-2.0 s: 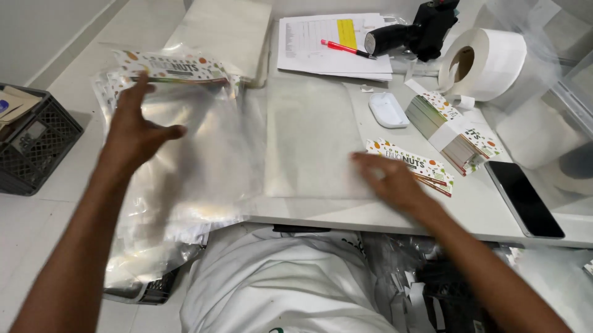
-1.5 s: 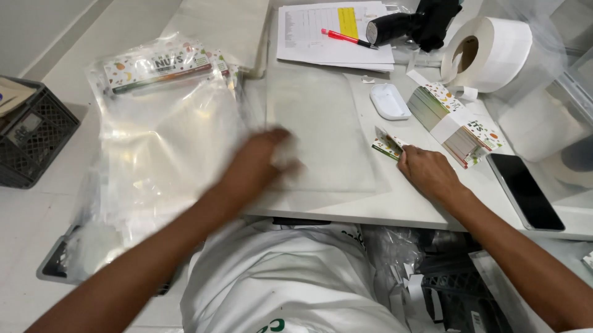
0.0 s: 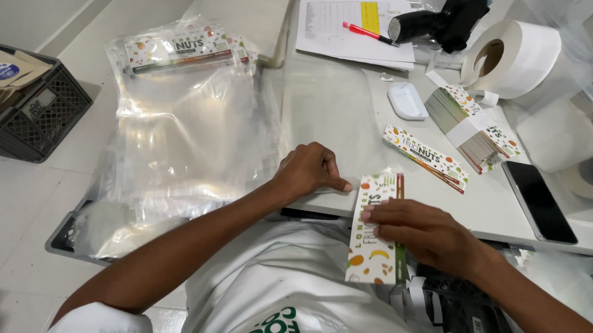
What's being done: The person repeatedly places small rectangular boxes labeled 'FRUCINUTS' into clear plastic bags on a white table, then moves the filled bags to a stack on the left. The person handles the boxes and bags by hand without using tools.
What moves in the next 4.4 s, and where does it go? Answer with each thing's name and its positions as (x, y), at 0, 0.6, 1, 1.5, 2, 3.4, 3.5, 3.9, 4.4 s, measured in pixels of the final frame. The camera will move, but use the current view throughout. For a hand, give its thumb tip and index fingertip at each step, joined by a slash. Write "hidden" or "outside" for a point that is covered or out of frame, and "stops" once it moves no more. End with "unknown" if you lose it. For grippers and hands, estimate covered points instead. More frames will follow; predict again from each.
fruit-printed FRUCINUTS card: (375, 228) (340, 144) (333, 104) (330, 82) (187, 46) (179, 45) stops
clear plastic bag: (329, 128) (337, 127) (347, 143) (342, 145) (196, 123) (188, 122) stops
fruit-printed FRUCINUTS card: (426, 155) (426, 155) (426, 155) (426, 155) (427, 153) (379, 238) (369, 225) (347, 145) (332, 104)
clear plastic bag: hidden hidden hidden hidden (336, 125) (332, 124) (332, 124) (332, 122) (342, 144)
left hand: (352, 191)/(329, 184) (371, 180)/(385, 166) (379, 191)/(399, 177) (345, 146)/(304, 103) (179, 115)/(146, 60) (340, 185)/(328, 176) (338, 184)/(331, 177) (364, 175)/(372, 165) (365, 193)/(389, 174)
right hand: (398, 239)/(377, 233) (362, 179)/(368, 180) (348, 121)/(341, 109) (314, 127)/(333, 91) (411, 159)/(424, 163) (386, 239)/(363, 228) (374, 230)/(356, 221) (357, 164)/(345, 146) (342, 131)/(343, 123)

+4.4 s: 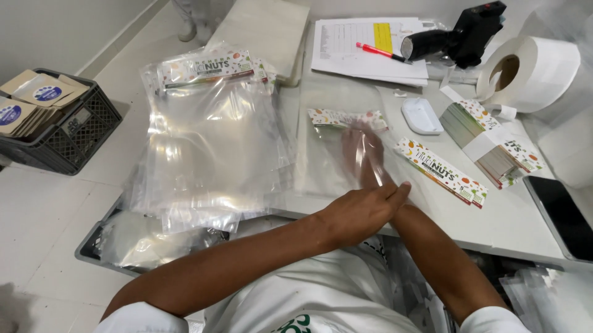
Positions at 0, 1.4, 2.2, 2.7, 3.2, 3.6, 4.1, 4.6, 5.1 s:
fruit-printed FRUCINUTS card: (347, 119) (208, 74) (216, 74) (216, 74) (216, 74) (216, 74) (216, 74) (216, 74) hidden
clear plastic bag: (357, 157) (216, 146) (219, 141) (219, 141) (219, 141) (219, 141) (219, 141) (219, 141) hidden
fruit-printed FRUCINUTS card: (442, 170) (435, 165) (463, 153) (394, 253) (377, 217) (360, 150) (346, 120) (324, 88) (208, 71)
clear plastic bag: hidden (351, 141) (351, 141) (351, 141) (352, 140) (355, 140) (360, 162) (333, 149) (216, 136)
left hand: (381, 205)/(404, 186) (183, 137)/(166, 95) (347, 200)/(349, 196) (325, 193)/(348, 183) (366, 191)/(359, 188) (381, 194)/(399, 176) (387, 212)/(415, 191) (328, 160)/(303, 110) (193, 139)/(165, 93)
right hand: (356, 145)/(358, 138) (426, 174)/(436, 169) (463, 166)/(462, 146) (395, 256)/(377, 232) (376, 230)/(364, 207) (365, 152)/(362, 142) (339, 143)/(350, 129) (321, 159)/(324, 129) (419, 188)/(438, 167)

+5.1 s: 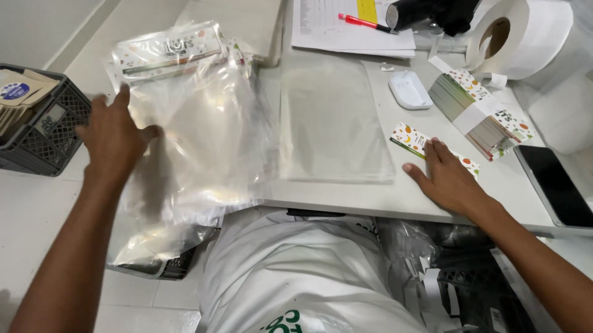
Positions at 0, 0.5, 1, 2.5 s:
fruit-printed FRUCINUTS card: (434, 152) (430, 199) (362, 223) (328, 97)
clear plastic bag: (334, 122) (334, 122) (331, 126) (348, 144)
left hand: (163, 130)/(125, 82) (320, 193)/(328, 174) (326, 179)/(323, 179) (356, 199)/(391, 168)
right hand: (407, 166)/(426, 142) (459, 220)/(441, 199) (366, 219)/(354, 217) (340, 126)/(346, 106)

